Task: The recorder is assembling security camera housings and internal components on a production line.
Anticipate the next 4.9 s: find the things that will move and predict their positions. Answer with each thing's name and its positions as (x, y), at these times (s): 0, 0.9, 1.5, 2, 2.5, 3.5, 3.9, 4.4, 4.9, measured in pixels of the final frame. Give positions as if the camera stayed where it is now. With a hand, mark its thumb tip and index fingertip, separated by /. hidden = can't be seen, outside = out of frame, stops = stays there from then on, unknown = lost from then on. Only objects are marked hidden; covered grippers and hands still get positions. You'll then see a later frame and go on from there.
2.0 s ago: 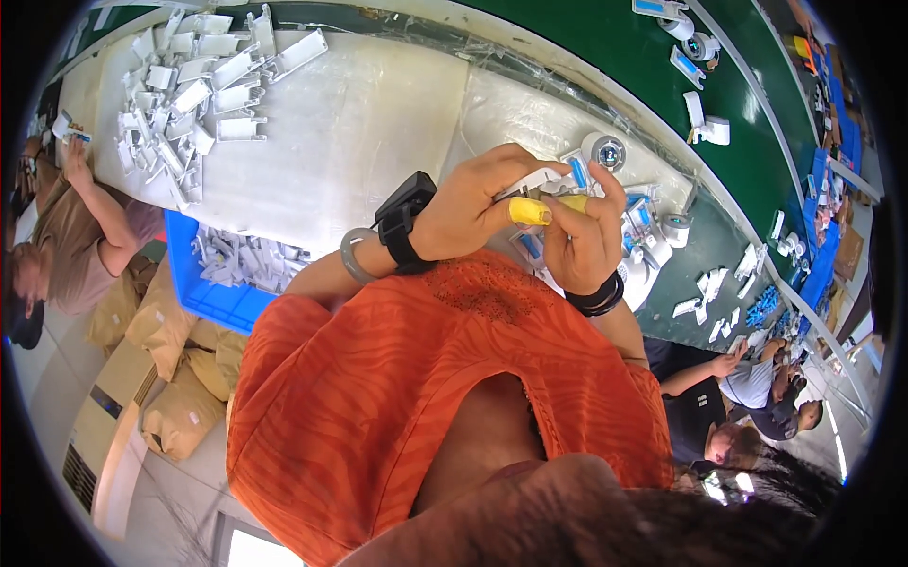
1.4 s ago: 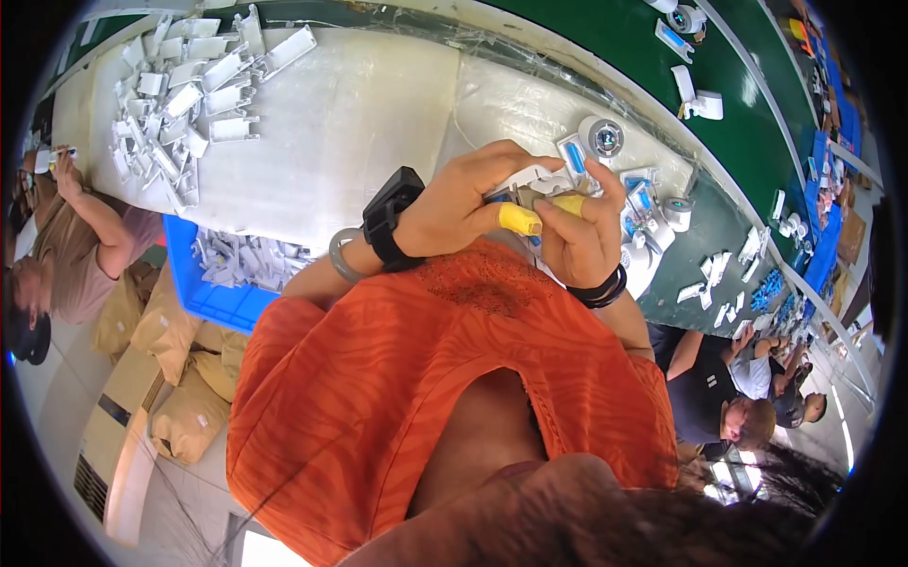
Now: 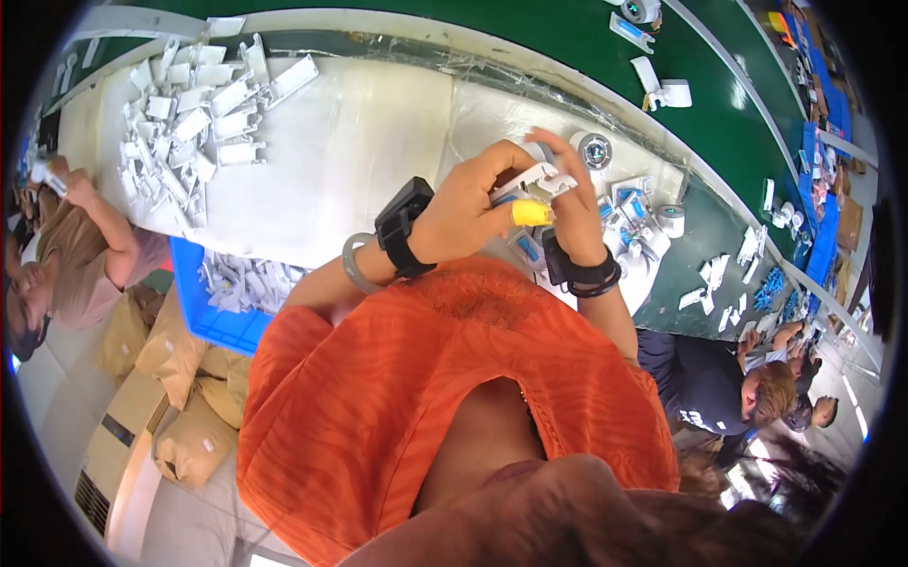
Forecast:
white round-headed device with open battery housing: (542, 179) (545, 147) (539, 161) (536, 172) (527, 141) outside stops
white round-headed device with open battery housing: (634, 20) (634, 20) (634, 20) (634, 20) (634, 20) outside (477, 28) (512, 321) (580, 349)
left hand: (532, 206)/(534, 180) (522, 171)/(528, 154) (516, 190)/(518, 177) (513, 205)/(517, 192) (504, 146)/(511, 139) outside (496, 5)/outside (513, 259)/(490, 180) (577, 303)/(590, 290)
right hand: (549, 171)/(540, 136) (564, 139)/(590, 106) (559, 156)/(584, 123) (552, 171)/(575, 137) (542, 133)/(562, 98) outside (524, 29)/(524, 27) (522, 290)/(509, 290) (595, 326)/(601, 322)

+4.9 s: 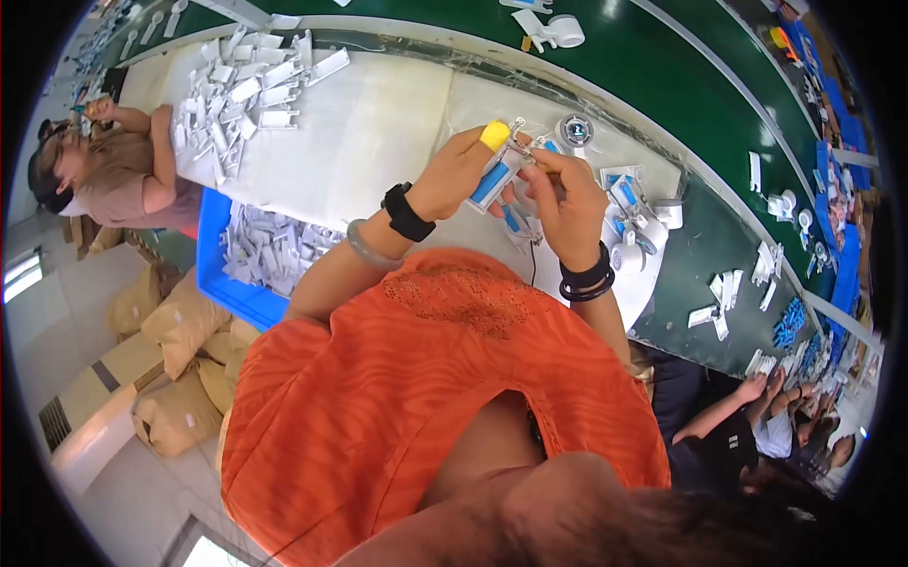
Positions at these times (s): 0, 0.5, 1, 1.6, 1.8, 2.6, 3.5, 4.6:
white round-headed device with open battery housing: (506, 177) (495, 146) (433, 60) (430, 52) (436, 53) (432, 38) outside outside
white round-headed device with open battery housing: (528, 3) (528, 3) (528, 3) (528, 3) (528, 3) (528, 3) outside (448, 11)
left hand: (499, 133)/(524, 144) (483, 144)/(510, 132) (433, 93)/(462, 70) (432, 72)/(449, 56) (435, 72)/(447, 59) (396, 16)/(414, 14) outside outside
right hand: (532, 175)/(534, 163) (521, 162)/(524, 149) (467, 103)/(461, 83) (458, 79)/(454, 63) (455, 71)/(450, 58) (440, 25)/(444, 16) outside outside

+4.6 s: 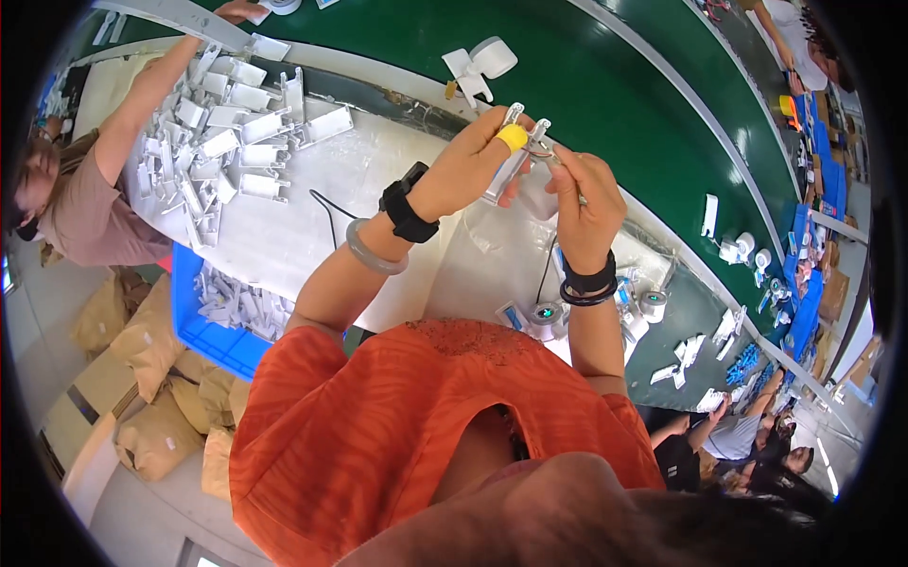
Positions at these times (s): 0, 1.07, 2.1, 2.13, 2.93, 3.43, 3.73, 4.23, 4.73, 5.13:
white round-headed device with open battery housing: (525, 163) (536, 165) (537, 160) (534, 156) (524, 41) stops
white round-headed device with open battery housing: (480, 67) (480, 67) (480, 67) (480, 67) (488, 25) (527, 219) (530, 199) (526, 174) (538, 169) (546, 169)
left hand: (514, 131)/(533, 132) (511, 179)/(542, 148) (519, 165)/(536, 146) (518, 162)/(535, 143) (455, 74)/(462, 54) (477, 202)/(485, 183) (486, 178)/(497, 157) (510, 166)/(519, 154) (514, 195)/(536, 161) (529, 201)/(534, 169)
right hand: (549, 172)/(553, 155) (547, 177)/(551, 170) (538, 176)/(542, 171) (537, 172)/(542, 168) (492, 67)/(483, 37) (509, 202)/(498, 180) (533, 232)/(528, 224) (547, 196)/(555, 187) (540, 195)/(544, 186) (540, 193)/(547, 185)

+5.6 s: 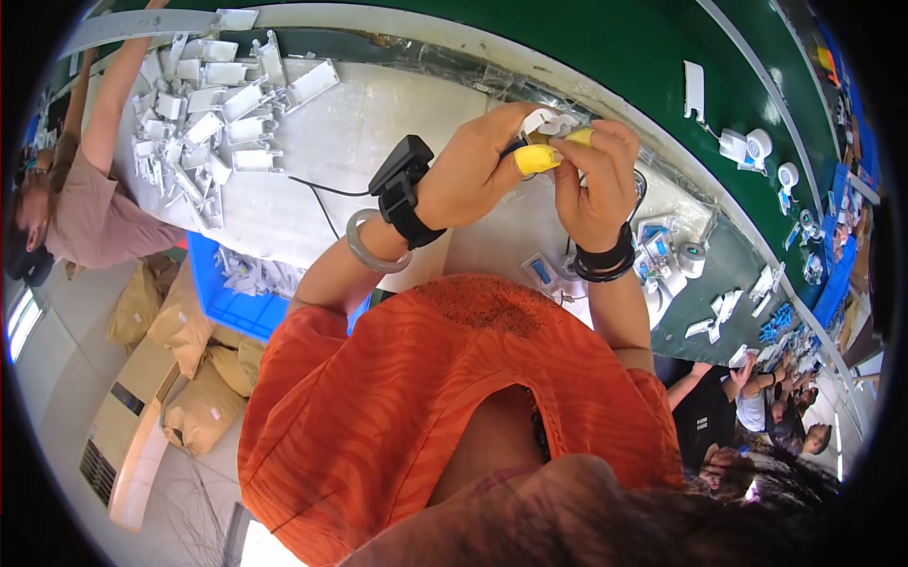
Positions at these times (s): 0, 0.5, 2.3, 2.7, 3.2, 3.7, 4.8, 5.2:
white round-headed device with open battery housing: (549, 133) (559, 129) (556, 147) (534, 94) outside stops
white round-headed device with open battery housing: (714, 119) (714, 119) (714, 119) (714, 119) (670, 60) (764, 174) (620, 141) (624, 149)
left hand: (534, 159)/(542, 118) (555, 139)/(562, 98) (543, 154)/(561, 124) (528, 68)/(538, 57) (568, 20)/outside (610, 172)/(637, 123) (572, 139)/(586, 115) (577, 148)/(592, 123)
right hand: (551, 154)/(557, 143) (558, 153)/(560, 138) (554, 163)/(558, 152) (594, 118)/(600, 98) (655, 93)/(659, 88) (669, 156)/(663, 141) (605, 158)/(617, 149) (618, 154)/(633, 151)

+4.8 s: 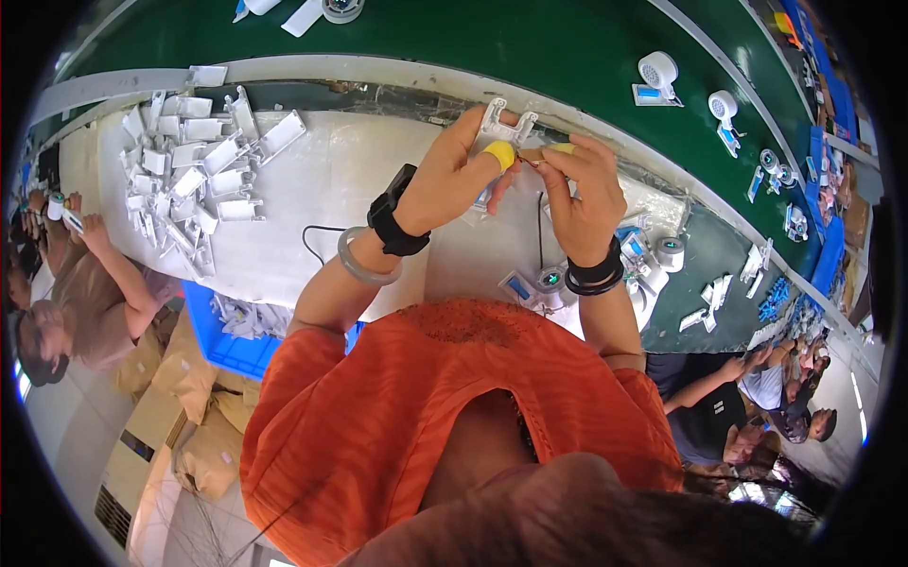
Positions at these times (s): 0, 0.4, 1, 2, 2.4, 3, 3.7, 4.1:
white round-headed device with open battery housing: (505, 149) (508, 158) (515, 150) (528, 154) (518, 145) outside stops
white round-headed device with open battery housing: (657, 78) (657, 78) (657, 78) (657, 78) (657, 78) (590, 35) (582, 83) (544, 107)
left hand: (503, 152)/(516, 127) (505, 160)/(520, 133) (508, 181)/(515, 137) (508, 175)/(515, 139) (494, 147)/(512, 131) (490, 14)/outside (547, 117)/(565, 72) (508, 149)/(528, 120)
right hand: (541, 164)/(548, 153) (552, 157)/(562, 152) (527, 171)/(535, 160) (523, 168)/(526, 159) (528, 153)/(532, 145) (608, 57)/(602, 47) (593, 99)/(577, 77) (572, 136)/(554, 107)

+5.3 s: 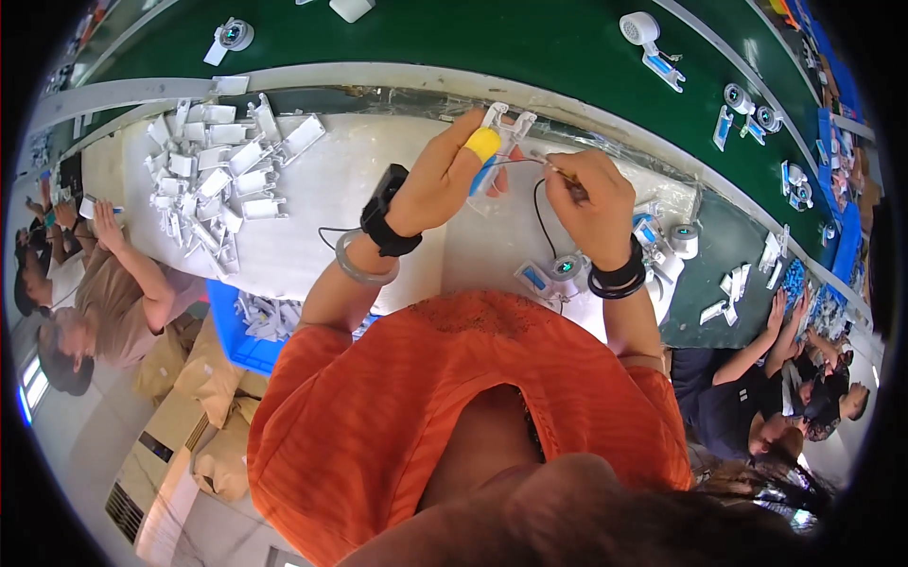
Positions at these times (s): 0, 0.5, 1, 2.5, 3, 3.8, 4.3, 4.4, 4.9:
white round-headed device with open battery housing: (502, 149) (528, 152) (534, 152) outside outside hidden hidden hidden hidden
white round-headed device with open battery housing: (648, 44) (648, 44) (648, 44) (607, 13) (539, 100) (524, 143) (531, 151) (533, 152) (543, 153)
left hand: (476, 145)/(510, 132) (519, 169)/(538, 141) (515, 175)/(542, 143) outside (541, 127)/(536, 72) (518, 158)/(520, 150) (526, 169)/(537, 135) (528, 171)/(539, 137) (529, 184)/(539, 142)
right hand: (551, 174)/(551, 163) (547, 175)/(554, 161) (544, 175)/(549, 165) (638, 38)/(623, 24) (573, 119)/(564, 93) (551, 175)/(558, 164) stops

